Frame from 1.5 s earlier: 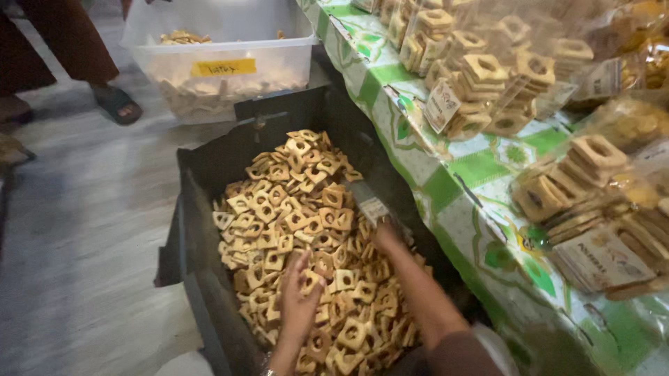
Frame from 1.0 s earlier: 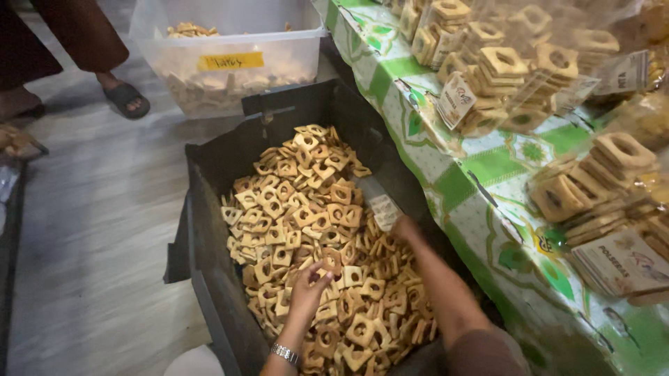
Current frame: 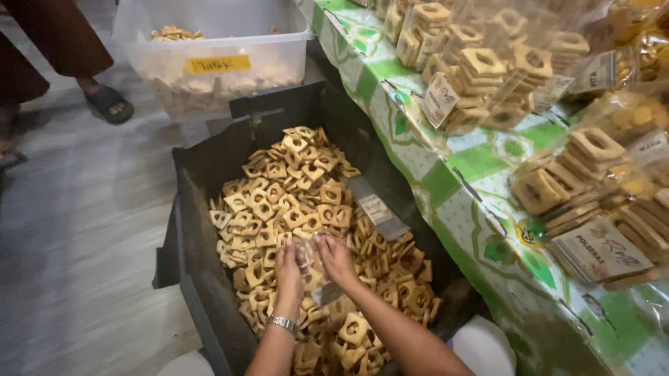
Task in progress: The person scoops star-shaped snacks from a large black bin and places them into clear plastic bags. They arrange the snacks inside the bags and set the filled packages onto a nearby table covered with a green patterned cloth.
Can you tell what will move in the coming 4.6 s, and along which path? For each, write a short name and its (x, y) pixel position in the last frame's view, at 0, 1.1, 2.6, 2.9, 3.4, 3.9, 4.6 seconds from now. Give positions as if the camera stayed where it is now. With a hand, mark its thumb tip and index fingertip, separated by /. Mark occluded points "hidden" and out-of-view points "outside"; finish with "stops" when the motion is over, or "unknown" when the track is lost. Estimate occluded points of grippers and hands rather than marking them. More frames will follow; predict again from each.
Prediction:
clear plastic bag with white label: (317, 272) (307, 261) (317, 261) (311, 254) (313, 244) (284, 254) (297, 250)
left hand: (287, 241)/(298, 246) (290, 240)/(302, 248) (311, 254)/(309, 254) (310, 249)/(303, 252) (305, 245)/(306, 238) (272, 239)/(270, 231) (287, 247)/(280, 236)
right hand: (318, 238)/(317, 242) (289, 264)/(294, 280) (315, 236)/(327, 234) (307, 248)/(315, 245) (324, 245)/(322, 237) (333, 241)/(338, 242) (326, 242)/(329, 243)

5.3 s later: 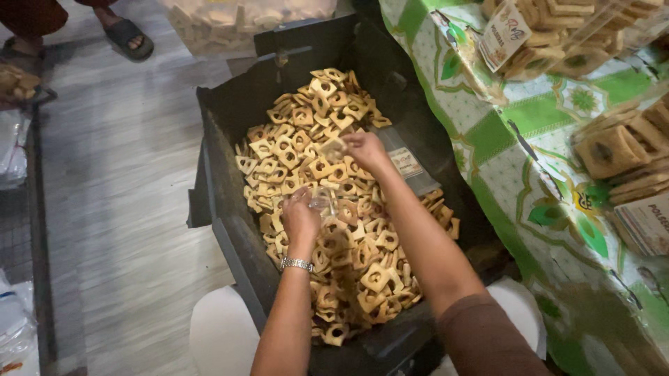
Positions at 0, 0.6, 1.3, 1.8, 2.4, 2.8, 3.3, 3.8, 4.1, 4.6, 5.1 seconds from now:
clear plastic bag with white label: (324, 203) (323, 202) (329, 208) (371, 196) (386, 234) (368, 265) (392, 232) (373, 245) (376, 257) (382, 248) (335, 194)
left hand: (315, 207)/(311, 193) (311, 209)/(317, 197) (315, 207)/(320, 185) (387, 253)/(407, 237) (322, 193)/(334, 199) (330, 201)/(345, 207) (331, 208)/(344, 202) (323, 203)/(335, 206) (330, 208)/(338, 212) (320, 251)/(339, 187) (280, 188)/(293, 167)
right hand: (342, 150)/(339, 143) (320, 145)/(323, 152) (318, 188)/(313, 186) (335, 179)/(334, 167) (338, 222)/(324, 215) (325, 267)/(319, 264) (368, 192)/(342, 212) (334, 252)/(326, 234) (336, 248)/(331, 240) (351, 225)/(333, 237) (418, 176)/(398, 187)

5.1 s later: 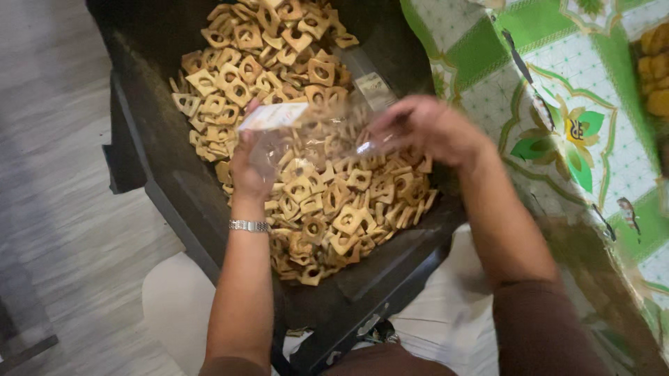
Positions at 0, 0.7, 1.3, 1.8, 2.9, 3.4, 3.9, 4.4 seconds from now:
clear plastic bag with white label: (314, 134) (309, 118) (334, 108) (309, 112) stops
left hand: (244, 132)/(258, 102) (231, 128)/(255, 109) (236, 140)/(256, 119) (232, 128)/(253, 106) (225, 126)/(246, 104) (225, 128)/(248, 106) (227, 127)/(249, 105) (223, 124)/(247, 100)
right hand: (416, 106)/(389, 121) (383, 176)/(386, 183) (376, 171)/(374, 183) (318, 204)/(327, 198) (344, 138)/(345, 134) (345, 147)/(345, 142) (334, 146)/(339, 119) (317, 156)/(317, 152)

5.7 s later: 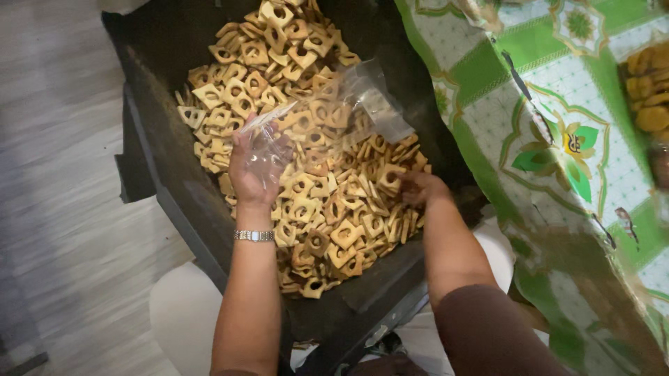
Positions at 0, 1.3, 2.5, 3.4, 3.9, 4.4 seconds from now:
clear plastic bag with white label: (316, 120) (325, 138) (376, 182) (354, 176) (327, 148) (323, 141)
stack of square holed biscuits: (392, 179) (411, 110) (331, 186) (316, 182) (299, 159) (292, 156)
left hand: (231, 138)/(253, 114) (246, 141)/(273, 122) (312, 163)/(329, 129) (271, 160)/(307, 122) (229, 150)/(272, 110) (228, 145)/(269, 108)
right hand: (401, 192)/(403, 192) (425, 116)/(423, 87) (346, 207)/(335, 176) (346, 220)/(319, 192) (377, 136)/(376, 138) (381, 167)/(383, 170)

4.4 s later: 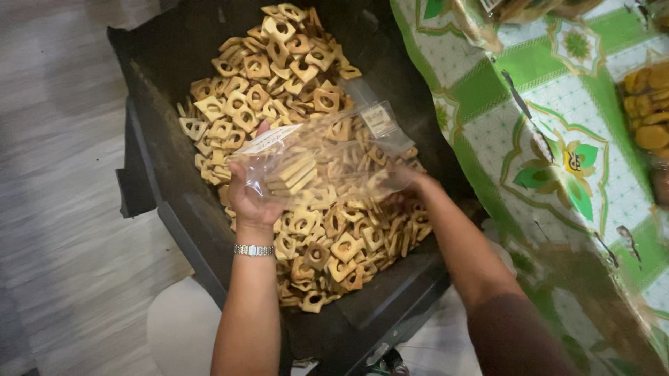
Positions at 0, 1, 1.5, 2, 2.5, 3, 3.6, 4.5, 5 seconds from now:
clear plastic bag with white label: (324, 159) (324, 154) (325, 155) (324, 152) (323, 155) (323, 155) (327, 156) (348, 159) (350, 178)
stack of square holed biscuits: (293, 173) (293, 174) (293, 175) (292, 173) (293, 175) (292, 175) (298, 176) (317, 176) (324, 188)
stack of square holed biscuits: hidden (363, 199) (358, 207) (361, 195) (366, 195) (376, 173) (360, 197) (393, 146) (423, 158)
left hand: (229, 163)/(270, 125) (233, 164)/(268, 126) (234, 164)/(268, 128) (232, 163)/(264, 127) (232, 163)/(268, 128) (235, 164)/(253, 126) (241, 167)/(276, 129) (266, 162)/(296, 129) (283, 172)/(306, 130)
right hand: (380, 180)/(382, 183) (373, 188)/(375, 184) (361, 201)/(369, 199) (365, 187)/(368, 193) (371, 192)/(369, 196) (380, 175)/(377, 181) (372, 199)/(363, 203) (402, 148)/(408, 133) (440, 183)/(452, 137)

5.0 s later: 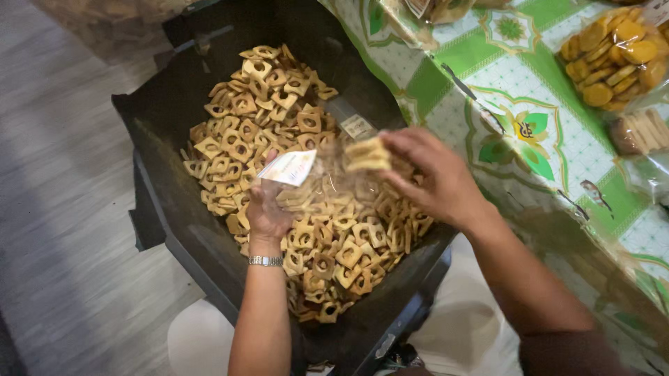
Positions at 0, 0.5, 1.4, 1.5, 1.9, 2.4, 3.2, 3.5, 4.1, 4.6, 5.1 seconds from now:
clear plastic bag with white label: (319, 186) (324, 173) (339, 181) (344, 182) (364, 200) (338, 193) (288, 151) (286, 153) (281, 154) (288, 150) (294, 166)
stack of square holed biscuits: (297, 198) (293, 194) (298, 199) (301, 197) (319, 206) (290, 200) (251, 172) (250, 174) (246, 176) (247, 177) (250, 184)
stack of square holed biscuits: (367, 156) (395, 145) (392, 173) (378, 184) (344, 207) (309, 202) (272, 183) stops
left hand: (253, 189)/(276, 151) (254, 199)/(264, 147) (264, 205)/(273, 149) (269, 206)/(277, 149) (316, 218)/(312, 160) (274, 198)/(285, 154) (211, 188)/(232, 151) (211, 188)/(233, 153) (210, 189)/(230, 155) (209, 188)/(231, 154) (217, 197)/(237, 154)
right hand: (387, 175)/(386, 133) (410, 148)/(426, 124) (403, 172)/(405, 153) (394, 177)/(384, 161) (356, 183)/(342, 184) (349, 180)/(328, 171) (379, 199)/(384, 198) (349, 185)/(352, 178) (355, 193)/(362, 192) (355, 199)/(360, 193) (375, 160)/(371, 140)

